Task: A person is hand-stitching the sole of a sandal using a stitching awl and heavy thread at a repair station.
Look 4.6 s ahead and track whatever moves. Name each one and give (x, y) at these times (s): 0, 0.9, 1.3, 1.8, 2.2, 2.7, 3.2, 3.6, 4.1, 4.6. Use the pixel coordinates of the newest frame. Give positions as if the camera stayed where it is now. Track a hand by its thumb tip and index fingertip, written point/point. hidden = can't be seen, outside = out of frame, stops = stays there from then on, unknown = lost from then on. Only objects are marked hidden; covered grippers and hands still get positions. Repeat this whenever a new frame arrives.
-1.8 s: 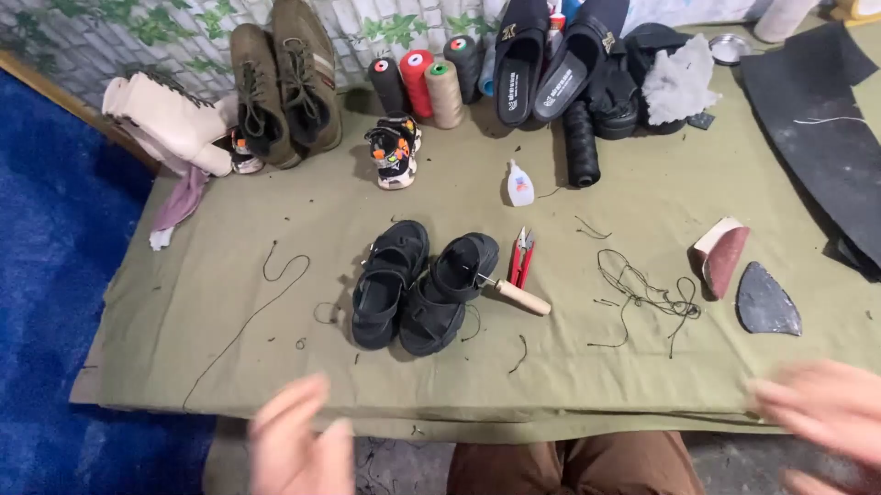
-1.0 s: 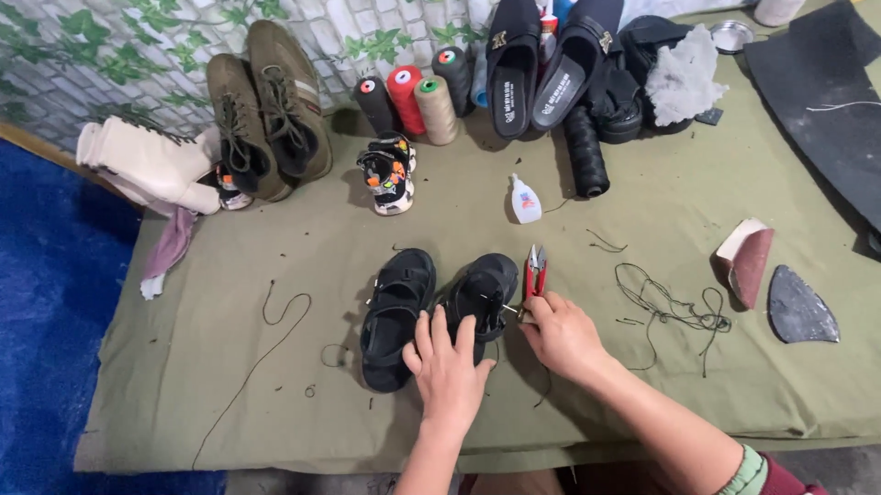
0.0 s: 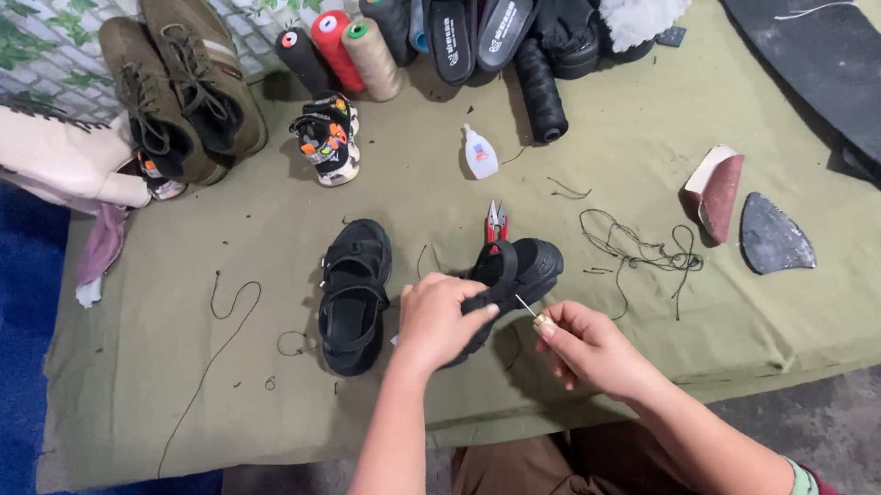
black strap sandal: (498, 292) (555, 286) (536, 276) (519, 271) (523, 277) (518, 277) (522, 284) (521, 288) (525, 281) (518, 290)
wooden-handled stitching awl: (549, 329) (621, 318) (606, 308) (606, 308) (583, 295) (578, 294) (584, 302) (582, 304) (582, 307) (582, 314)
tangled bunch of black thread: (643, 254) (643, 254) (623, 243) (713, 297) (727, 295) stops
left hand: (491, 310)/(490, 297) (567, 338)/(571, 310) (533, 317)/(531, 307) (519, 309)/(515, 301) (529, 315)/(532, 308) (527, 313)/(532, 308) (526, 335)/(532, 349) (552, 372)/(528, 351) (543, 329)/(521, 324) (515, 299)/(499, 282)
right hand: (548, 329)/(539, 335) (609, 326)/(598, 309) (658, 263)/(659, 256) (764, 298)/(769, 279) (583, 308)/(581, 292) (578, 308)/(579, 291) (581, 316)/(582, 302) (581, 316)/(582, 303) (580, 320)/(580, 306) (584, 336)/(575, 305)

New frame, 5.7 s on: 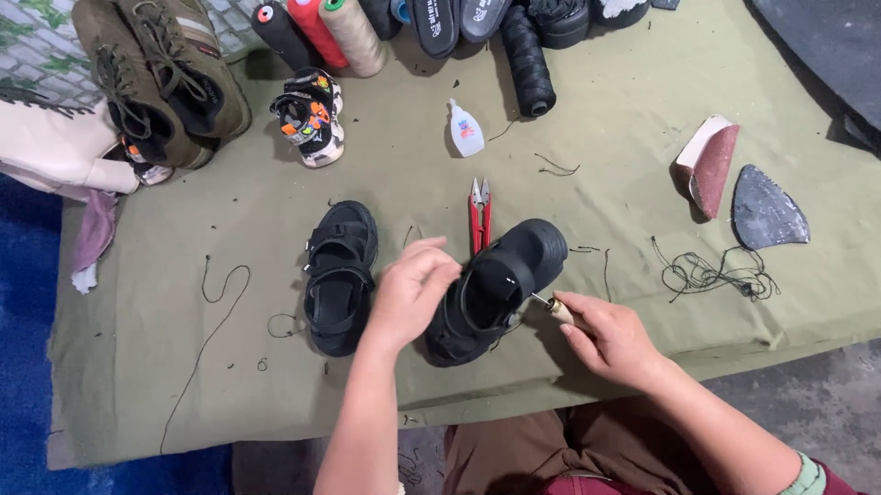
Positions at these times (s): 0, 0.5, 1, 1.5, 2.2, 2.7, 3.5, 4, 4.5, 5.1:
black strap sandal: (496, 292) (495, 290) (493, 293) (492, 291) (489, 281) (488, 279) (487, 291) (486, 295) (501, 329) (501, 329)
wooden-handled stitching awl: (562, 312) (560, 313) (560, 313) (560, 311) (556, 311) (555, 307) (554, 306) (559, 309) (568, 317) (579, 327)
long black thread strand: (219, 325) (219, 325) (219, 325) (219, 325) (219, 325) (219, 325) (194, 355) (204, 302) (274, 299) (413, 293)
left hand: (457, 265)/(456, 282) (465, 320)/(458, 335) (316, 273)/(323, 290) (399, 299)/(385, 284) (488, 300)/(493, 322) (492, 297)/(495, 319) (231, 308)/(226, 302) (216, 310)/(221, 312) (494, 362)/(482, 367) (320, 287)/(327, 296)
right hand: (569, 327)/(559, 300) (566, 328)/(559, 299) (569, 329)/(559, 300) (566, 327)/(561, 297) (566, 322)/(562, 294) (565, 321)/(563, 294) (562, 316)/(561, 292) (573, 318)/(575, 286) (531, 407)/(518, 297) (594, 298)/(589, 297)

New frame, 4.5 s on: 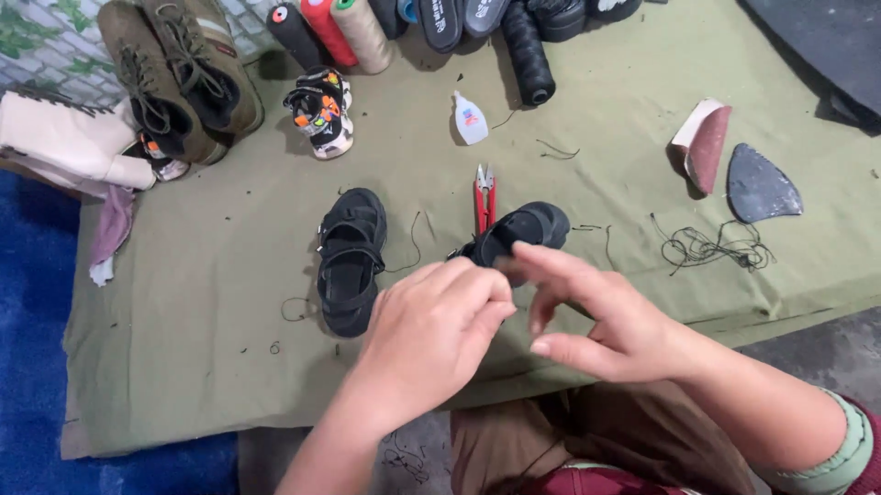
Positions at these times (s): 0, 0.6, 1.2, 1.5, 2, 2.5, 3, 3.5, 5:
black strap sandal: (509, 245) (509, 245) (509, 245) (509, 245) (501, 255) (504, 253) (514, 253) (514, 251) (527, 243)
long black thread strand: (290, 274) (423, 254) (536, 262) (404, 291) (406, 306) (408, 309) (410, 308) (410, 306) (417, 301)
left hand: (501, 303)/(489, 309) (335, 255)/(341, 264) (490, 288)/(491, 258) (501, 246)/(509, 255) (491, 259)/(508, 239) (498, 262)/(506, 262) (497, 260)/(508, 263) (500, 265)/(508, 266) (518, 274)/(524, 272)
right hand: (537, 347)/(523, 244) (594, 257)/(590, 258) (555, 260)/(545, 259) (539, 236)/(534, 234) (523, 236)/(532, 235) (536, 241)/(537, 240) (536, 236)/(543, 241) (537, 238)/(546, 242) (570, 302)/(577, 285)

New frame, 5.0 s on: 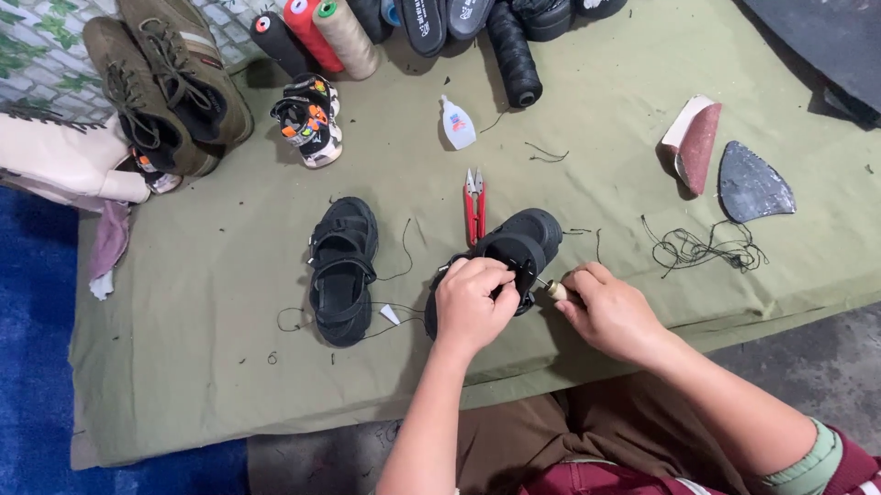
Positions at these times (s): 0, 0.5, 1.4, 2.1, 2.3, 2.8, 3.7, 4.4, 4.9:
wooden-handled stitching awl: (559, 292) (559, 291) (557, 290) hidden hidden hidden hidden (560, 301) (564, 313)
left hand: (507, 282)/(513, 280) (503, 280)/(511, 276) (503, 286)/(509, 284) (505, 292)/(512, 294) (506, 292)/(514, 293) (506, 293)/(517, 295) (517, 288)/(518, 291) (514, 284)/(513, 298) (516, 287)/(513, 303)
right hand: (562, 307)/(569, 289) (561, 304)/(575, 287) (551, 302)/(561, 270) (541, 290)/(548, 293) (545, 291)/(545, 293) (552, 295)/(541, 294) (544, 298)/(544, 295) (551, 312)/(559, 292) (557, 324)/(564, 304)

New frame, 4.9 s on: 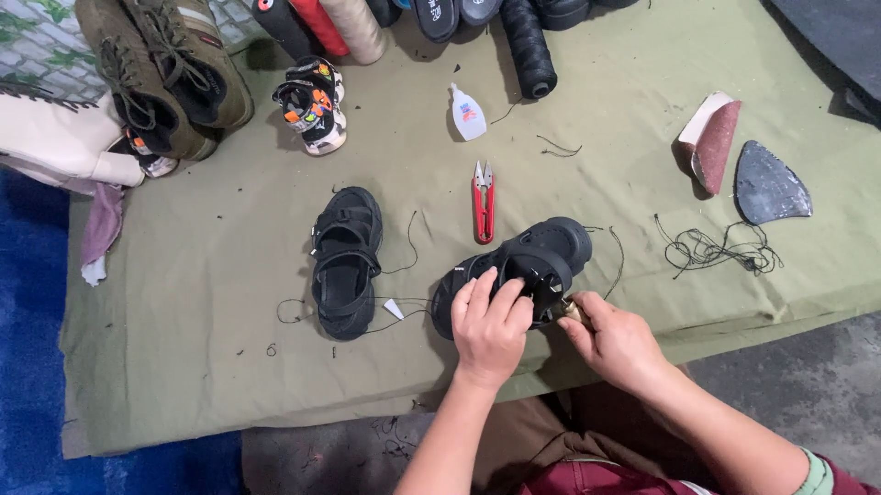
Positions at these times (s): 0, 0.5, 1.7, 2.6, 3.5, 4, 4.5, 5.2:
wooden-handled stitching awl: (573, 312) (572, 309) (572, 312) (572, 314) (588, 321) (599, 326) stops
left hand: (529, 286)/(525, 302) (517, 319)/(520, 296) (517, 266)/(513, 266) (507, 263)/(507, 275) (519, 270)/(522, 275) stops
right hand: (565, 323)/(573, 303) (564, 320)/(572, 300) (566, 322)/(572, 301) (564, 324)/(571, 304) (565, 271)/(556, 256) (548, 270)/(548, 269) (542, 248)/(551, 252) (546, 252)/(555, 253)

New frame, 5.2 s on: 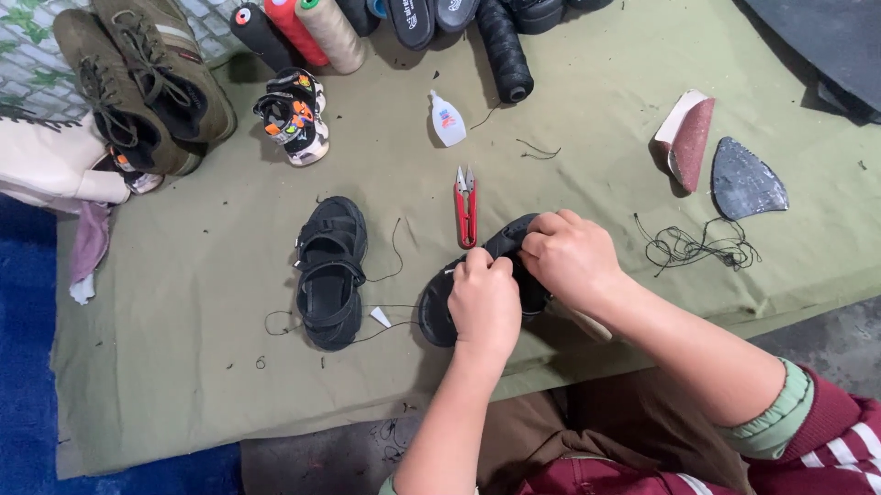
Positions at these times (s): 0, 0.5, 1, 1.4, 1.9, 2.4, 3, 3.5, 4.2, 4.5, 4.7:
black strap sandal: (512, 261) (511, 270) (507, 274) (510, 278) (514, 277) (514, 278) (519, 283) (518, 288) (518, 275) (511, 271) (507, 272)
wooden-handled stitching awl: (585, 323) (585, 323) (585, 323) (585, 323) (585, 323) (585, 323) (585, 323) (585, 323) (554, 312) (547, 306) (545, 306)
left hand: (499, 276)/(503, 279) (489, 276)/(496, 280) (494, 282)/(500, 285) (499, 284)/(503, 283) (496, 282)/(491, 288) (516, 286)/(499, 274) (516, 281)/(506, 288) (524, 281)/(520, 265) (507, 279)/(512, 282) (492, 269)/(502, 272) (499, 273)/(506, 274)
right hand: (530, 253)/(539, 254) (529, 250)/(536, 254) (537, 262)/(540, 261) (541, 274)/(543, 272) (534, 275)/(538, 272) (535, 270)/(539, 265) (534, 268)/(538, 265) (530, 267)/(538, 270) (535, 315)/(542, 302) (528, 307)/(536, 302) (537, 306)/(531, 301)

